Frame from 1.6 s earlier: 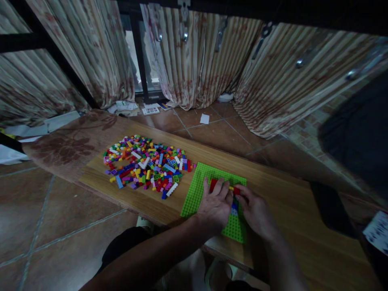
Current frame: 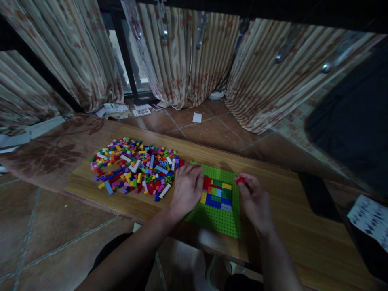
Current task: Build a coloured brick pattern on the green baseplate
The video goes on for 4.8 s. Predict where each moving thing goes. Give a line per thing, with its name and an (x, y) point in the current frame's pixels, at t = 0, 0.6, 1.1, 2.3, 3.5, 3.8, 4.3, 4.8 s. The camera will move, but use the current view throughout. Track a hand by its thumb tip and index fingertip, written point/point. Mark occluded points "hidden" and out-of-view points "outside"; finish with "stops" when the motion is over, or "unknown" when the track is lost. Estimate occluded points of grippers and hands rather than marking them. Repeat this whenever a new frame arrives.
small red brick: (240, 180) (217, 183) (214, 181) (211, 182) (213, 182) stops
left hand: (202, 175)/(207, 171) (202, 179)/(207, 175) (203, 181)/(208, 176) (204, 183)/(212, 178) (206, 185)/(213, 179) (206, 186)/(213, 180) stops
right hand: (238, 181)/(237, 176) (217, 184)/(214, 177) (215, 184)/(212, 177) (216, 181)/(213, 181) (219, 182)/(214, 180) (219, 182)/(214, 180) (218, 182)/(212, 181) (226, 180)/(222, 174)

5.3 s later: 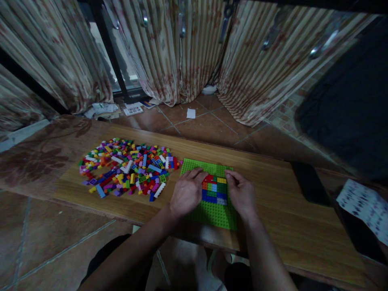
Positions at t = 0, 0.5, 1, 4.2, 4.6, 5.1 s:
left hand: (201, 183)/(209, 175) (185, 168)/(190, 160) (195, 178)/(200, 180) unknown
right hand: (228, 174)/(223, 173) (234, 171)/(231, 169) (237, 169)/(235, 166) (246, 219)/(241, 206) (250, 188)/(246, 183) (227, 198)/(227, 178)

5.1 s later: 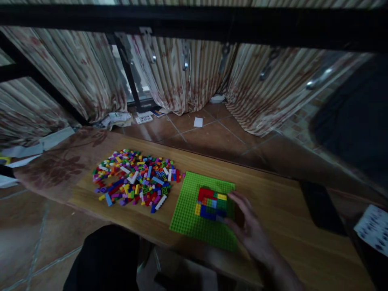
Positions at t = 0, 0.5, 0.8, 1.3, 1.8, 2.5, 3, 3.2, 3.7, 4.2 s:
right hand: (226, 215)/(228, 194) (240, 271)/(246, 232) (248, 278)/(251, 238) (222, 228)/(227, 190) (216, 223)/(218, 187) (220, 219)/(217, 187) (226, 214)/(226, 187) (234, 207)/(226, 188) (230, 203)/(220, 192) (230, 201)/(217, 193)

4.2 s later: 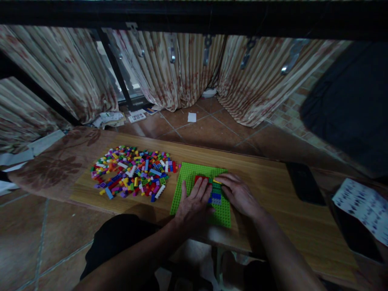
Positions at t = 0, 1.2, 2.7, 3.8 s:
left hand: (215, 210)/(212, 187) (204, 196)/(196, 174) (196, 185)/(195, 172) (190, 177)/(195, 167)
right hand: (224, 186)/(212, 180) (214, 203)/(210, 178) (216, 202)/(215, 175) (230, 182)/(229, 169)

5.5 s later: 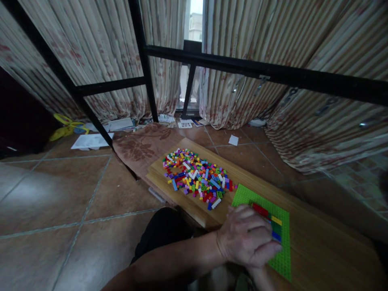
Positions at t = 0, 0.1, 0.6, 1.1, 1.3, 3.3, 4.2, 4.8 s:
long white brick: (216, 204) (216, 204) (216, 204) (216, 204) (216, 204) (216, 204) (216, 204) (231, 205)
left hand: (284, 253)/(266, 246) (287, 270)/(263, 258) (259, 240)/(246, 239) (267, 246)/(247, 238) (252, 226)/(245, 226) (245, 213)/(240, 223) (276, 230)/(272, 232) (220, 200)/(216, 200)

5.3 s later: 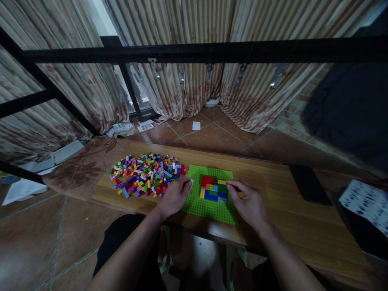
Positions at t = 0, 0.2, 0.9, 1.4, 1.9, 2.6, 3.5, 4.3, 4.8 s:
long white brick: (191, 186) (204, 192) (226, 183) (222, 179) (219, 179) (218, 181) (219, 181) (216, 174) hidden
left hand: (190, 183)/(191, 189) (205, 189)/(207, 196) (204, 188)/(208, 187) (210, 171)/(213, 170) (214, 174)/(216, 178) (215, 178)/(216, 181) (214, 177)/(214, 184) (213, 173)/(217, 175) (159, 171)/(163, 172)
right hand: (230, 187)/(224, 185) (217, 196)/(212, 188) (228, 185)/(226, 186) (227, 180)/(223, 180) (225, 181)/(221, 182) (225, 182)/(220, 184) (225, 181)/(221, 183) (227, 180)/(226, 176) (220, 206)/(218, 177)

